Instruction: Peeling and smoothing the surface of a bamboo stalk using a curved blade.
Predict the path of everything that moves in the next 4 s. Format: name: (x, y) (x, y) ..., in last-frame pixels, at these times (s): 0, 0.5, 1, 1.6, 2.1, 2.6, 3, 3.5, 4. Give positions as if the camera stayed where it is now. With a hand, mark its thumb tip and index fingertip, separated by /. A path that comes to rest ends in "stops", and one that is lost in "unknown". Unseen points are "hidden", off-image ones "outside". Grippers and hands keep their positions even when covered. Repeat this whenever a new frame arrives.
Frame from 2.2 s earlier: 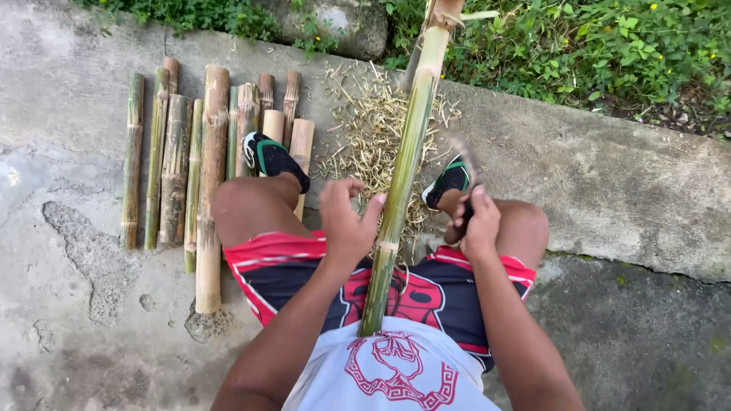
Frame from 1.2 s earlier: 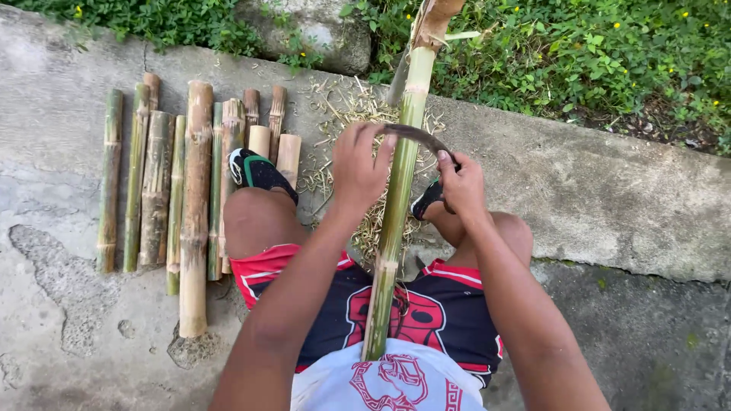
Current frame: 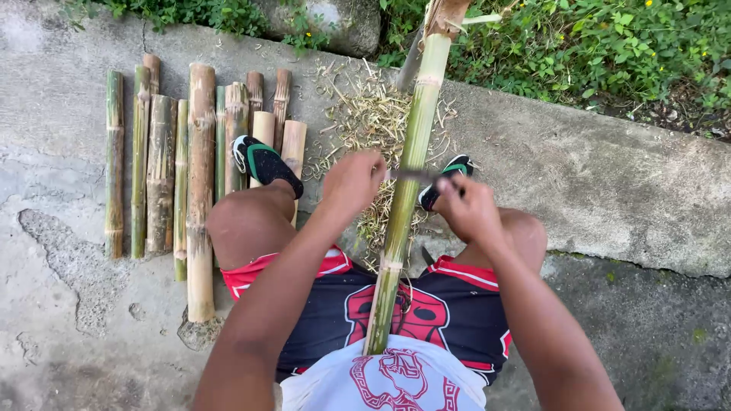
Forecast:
curved blade sickle: (425, 177) (431, 127) (423, 194) (428, 153) (431, 146) (434, 132) (410, 239) (437, 112) (406, 246)
left hand: (382, 171)/(381, 171) (395, 118)/(385, 124) (380, 192)/(377, 192) (386, 143)/(377, 147) (393, 137)/(384, 142) (398, 120)/(385, 124) (371, 237)/(363, 238) (402, 83)/(401, 83) (375, 236)/(368, 236)
right hand: (441, 185)/(444, 192) (444, 134)/(456, 148) (440, 199)/(443, 207) (443, 161)/(446, 175) (445, 155)/(444, 167) (445, 141)/(445, 151) (421, 244)/(428, 256) (444, 120)/(439, 136) (415, 250)/(422, 263)

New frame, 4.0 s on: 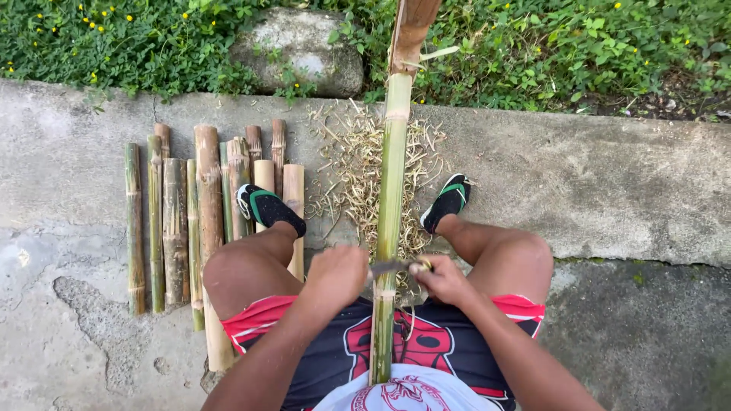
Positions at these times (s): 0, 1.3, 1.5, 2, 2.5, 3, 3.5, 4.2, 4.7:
curved blade sickle: (400, 266) (411, 228) (415, 150) (414, 158) (415, 124) (404, 285) (415, 133) (409, 234) (402, 154)
left hand: (364, 260)/(358, 260) (378, 230)/(370, 226) (383, 141)/(377, 137) (380, 155)/(366, 152) (378, 117)/(372, 121) (365, 286)/(361, 288) (385, 124)/(380, 120) (376, 233)/(368, 234) (367, 149)/(361, 152)
right hand: (412, 269)/(422, 281) (427, 231)/(430, 244) (425, 159)/(423, 170) (423, 170)/(425, 176) (427, 133)/(429, 148) (424, 281)/(424, 280) (427, 144)/(428, 158) (418, 243)/(419, 254) (414, 164)/(422, 177)

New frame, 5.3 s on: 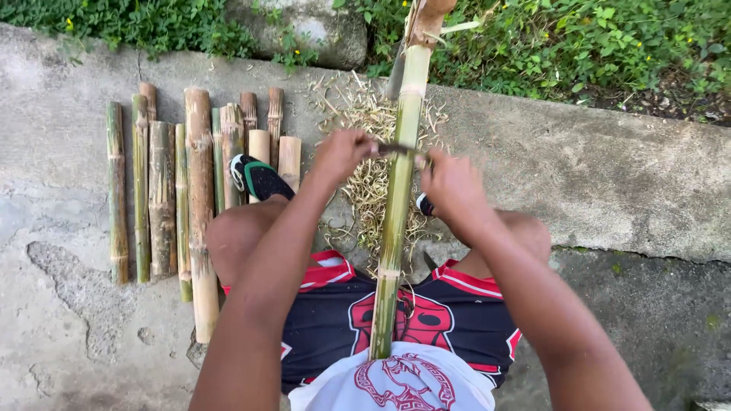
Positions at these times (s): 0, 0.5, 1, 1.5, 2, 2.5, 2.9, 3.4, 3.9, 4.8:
curved blade sickle: (407, 151) (453, 159) (480, 110) (436, 127) (429, 101) (434, 78) (415, 208) (437, 79) (414, 228) (427, 163)
left hand: (374, 148)/(371, 151) (377, 208)/(357, 198) (417, 209)/(395, 215) (398, 111)/(386, 98) (390, 92)/(378, 97) (399, 65)/(394, 66) (378, 207)/(374, 207) (400, 65)/(395, 65) (379, 239)/(372, 239) (395, 149)/(384, 154)
right hand: (419, 159)/(431, 166) (468, 182)/(459, 197) (491, 134)/(475, 148) (448, 140)/(444, 156) (444, 113)/(447, 114) (446, 89)/(446, 96) (434, 200)/(436, 210) (447, 94)/(442, 105) (428, 221)/(432, 230) (433, 173)/(431, 181)

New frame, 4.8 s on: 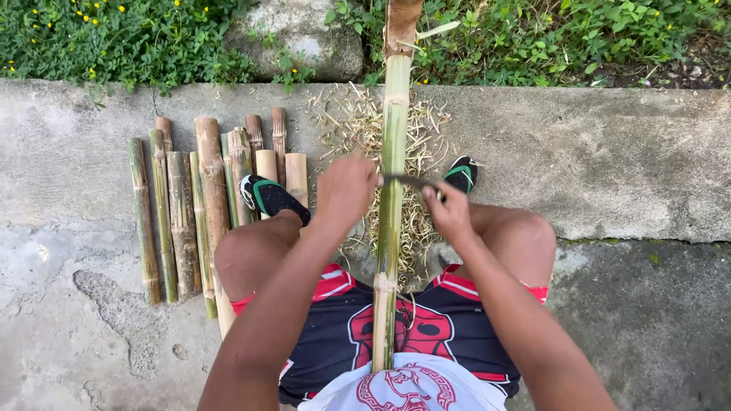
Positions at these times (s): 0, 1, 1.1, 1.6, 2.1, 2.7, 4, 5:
curved blade sickle: (416, 182) (415, 153) (414, 181) (420, 158) (422, 135) (415, 228) (416, 192) (416, 227)
left hand: (378, 174)/(368, 179) (374, 149)/(366, 154) (375, 178)/(365, 182) (375, 155)/(372, 159) (385, 130)/(376, 128) (370, 236)/(365, 240) (372, 195)/(370, 188) (371, 232)/(371, 236)
right hand: (425, 190)/(425, 197) (426, 160)/(432, 170) (427, 188)/(431, 195) (429, 164)/(432, 178) (429, 145)/(430, 158) (428, 231)/(434, 240) (433, 198)/(441, 203) (432, 234)/(442, 241)

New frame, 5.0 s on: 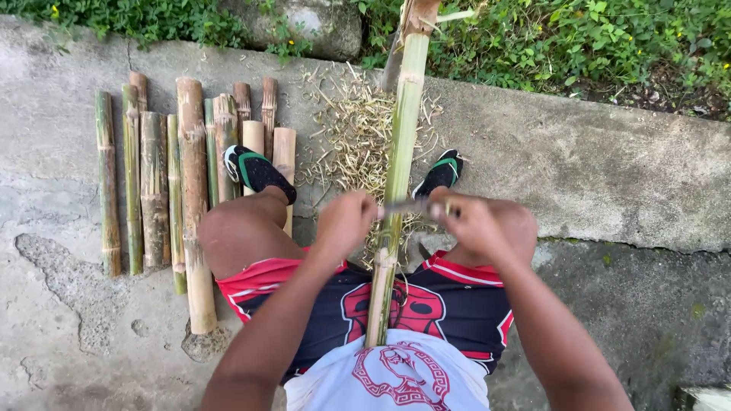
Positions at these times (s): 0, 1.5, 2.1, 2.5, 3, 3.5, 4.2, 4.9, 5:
curved blade sickle: (416, 205) (424, 110) (406, 264) (482, 151) (442, 152) (424, 100) (424, 107) (427, 71) (426, 63)
long green partly peeled bamboo stalk: (396, 190) (396, 190) (396, 190) (394, 197) (394, 205) (398, 188) stops
left hand: (373, 207)/(372, 211) (386, 102)/(378, 101) (366, 263)/(362, 263) (393, 211)/(382, 202) (400, 216)/(394, 220) (396, 89)/(382, 78) (388, 95)/(380, 95) (392, 64)/(384, 69) (390, 56)/(383, 61)
right hand: (432, 212)/(438, 221) (433, 122)/(437, 137) (425, 261)/(422, 253) (484, 171)/(468, 184) (457, 171)/(448, 186) (435, 116)/(435, 133) (436, 120)/(439, 134) (438, 79)/(442, 97) (439, 75)/(445, 91)

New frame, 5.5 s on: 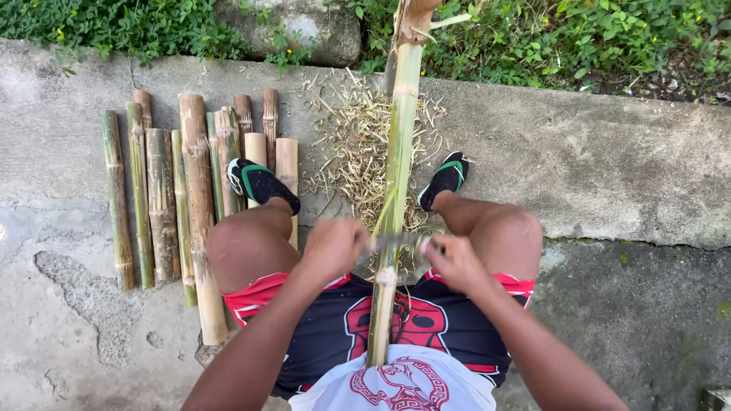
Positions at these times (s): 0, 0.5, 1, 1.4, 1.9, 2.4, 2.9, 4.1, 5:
curved blade sickle: (408, 240) (420, 97) (417, 163) (418, 106) (415, 215) (417, 153) (412, 232) (446, 183) (415, 77)
left hand: (364, 241)/(364, 244) (386, 85)/(379, 85) (384, 159)/(374, 159) (381, 97)/(376, 101) (371, 211)/(365, 217) (379, 144)/(374, 151) (369, 229)/(368, 235) (407, 238)/(403, 240) (375, 57)/(370, 63)
right hand: (422, 248)/(432, 253) (430, 107)/(433, 123) (429, 173)/(437, 181) (428, 120)/(434, 135) (426, 223)/(437, 230) (430, 161)/(434, 174) (425, 239)/(432, 245) (456, 204)/(445, 214) (429, 89)/(431, 102)

